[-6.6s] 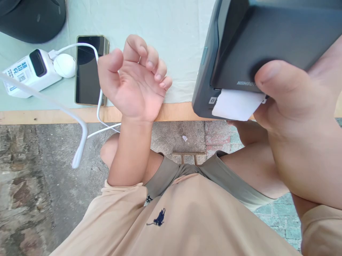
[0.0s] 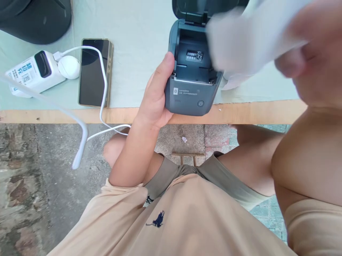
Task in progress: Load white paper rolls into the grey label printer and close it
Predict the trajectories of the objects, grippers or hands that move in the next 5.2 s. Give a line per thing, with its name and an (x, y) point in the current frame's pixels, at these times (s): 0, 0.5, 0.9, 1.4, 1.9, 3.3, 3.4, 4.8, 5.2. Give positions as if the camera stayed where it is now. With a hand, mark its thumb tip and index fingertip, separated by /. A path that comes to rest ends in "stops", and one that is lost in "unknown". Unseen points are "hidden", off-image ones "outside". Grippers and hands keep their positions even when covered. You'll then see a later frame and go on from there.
grey label printer: (193, 64) (192, 63) (195, 62) (193, 64) (196, 71) (203, 70) (203, 70) (205, 67) (204, 72)
thin white paper roll with wide black core: hidden (319, 24) (296, 39) stops
thick white paper roll with narrow core: (234, 80) (234, 80) (234, 80) (257, 41) (220, 46) hidden hidden (203, 79) (205, 83)
left hand: (153, 50)/(199, 49) (144, 61)/(181, 51) (163, 48)/(203, 46) (153, 48)/(201, 49) (190, 66)/(195, 65) (198, 96)/(191, 39) (196, 94)/(191, 39) (180, 60)/(193, 69) (186, 68)/(199, 65)

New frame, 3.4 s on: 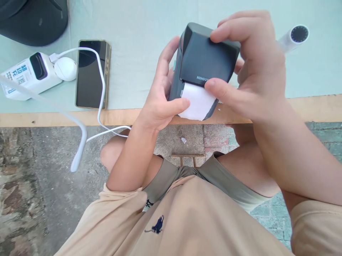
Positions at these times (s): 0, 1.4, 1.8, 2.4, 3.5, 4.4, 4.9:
grey label printer: (203, 70) (205, 66) (203, 71) (194, 68) (196, 79) (194, 62) (194, 65)
thin white paper roll with wide black core: (293, 39) (293, 39) (293, 39) (293, 39) (293, 39) (293, 39) (263, 41)
thick white paper roll with narrow core: hidden (202, 78) (204, 83) (282, 37) (238, 75) (234, 68) (234, 68)
left hand: (197, 93)/(190, 38) (179, 59)/(193, 68) (186, 67)/(199, 65) (165, 54)/(199, 59) (169, 56)/(209, 50) (169, 60)/(188, 48) (169, 58)/(186, 54)

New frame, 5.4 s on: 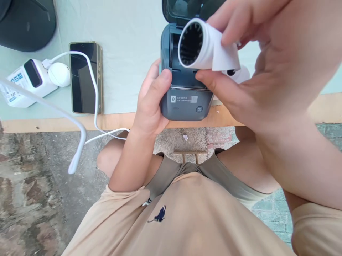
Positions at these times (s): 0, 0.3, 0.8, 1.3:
thin white paper roll with wide black core: (213, 58) (189, 65) (189, 75) (190, 85)
left hand: (168, 63)/(181, 53) (171, 71)/(178, 57) (166, 65)/(175, 60) (183, 91)/(177, 59)

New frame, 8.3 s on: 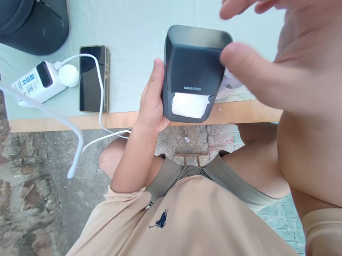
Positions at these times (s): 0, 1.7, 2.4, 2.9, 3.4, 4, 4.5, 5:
grey label printer: (193, 73) (193, 69) (195, 69) (193, 71) (196, 73) (189, 69) (193, 68) (199, 68)
thick white paper roll with narrow core: (229, 82) (229, 82) (229, 82) (253, 46) (229, 42) (187, 76) (194, 78) (199, 87)
left hand: (156, 58)/(195, 55) (164, 61)/(194, 59) (163, 58)/(193, 55) (159, 61)/(192, 57) (182, 69)/(190, 62) (169, 63)/(185, 64) (183, 79)/(181, 58) (195, 98)/(178, 44)

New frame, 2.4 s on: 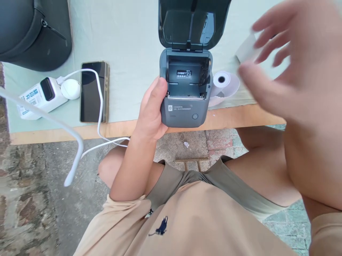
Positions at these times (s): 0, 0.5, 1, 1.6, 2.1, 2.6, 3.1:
thick white paper roll with narrow core: (221, 83) (235, 61) (208, 64) (178, 91) (184, 92) (190, 98) hidden
left hand: (156, 74)/(184, 70) (153, 76)/(183, 71) (174, 83)/(181, 76) (162, 78)/(176, 78) (175, 92)/(173, 73) (186, 108)/(170, 61) (189, 116)/(168, 60)
right hand: (239, 77)/(246, 34) (234, 73)/(234, 43) (223, 73)/(216, 39) (193, 101)/(194, 99) (189, 112)/(195, 72) (224, 56)/(220, 26) (207, 103)/(203, 87)

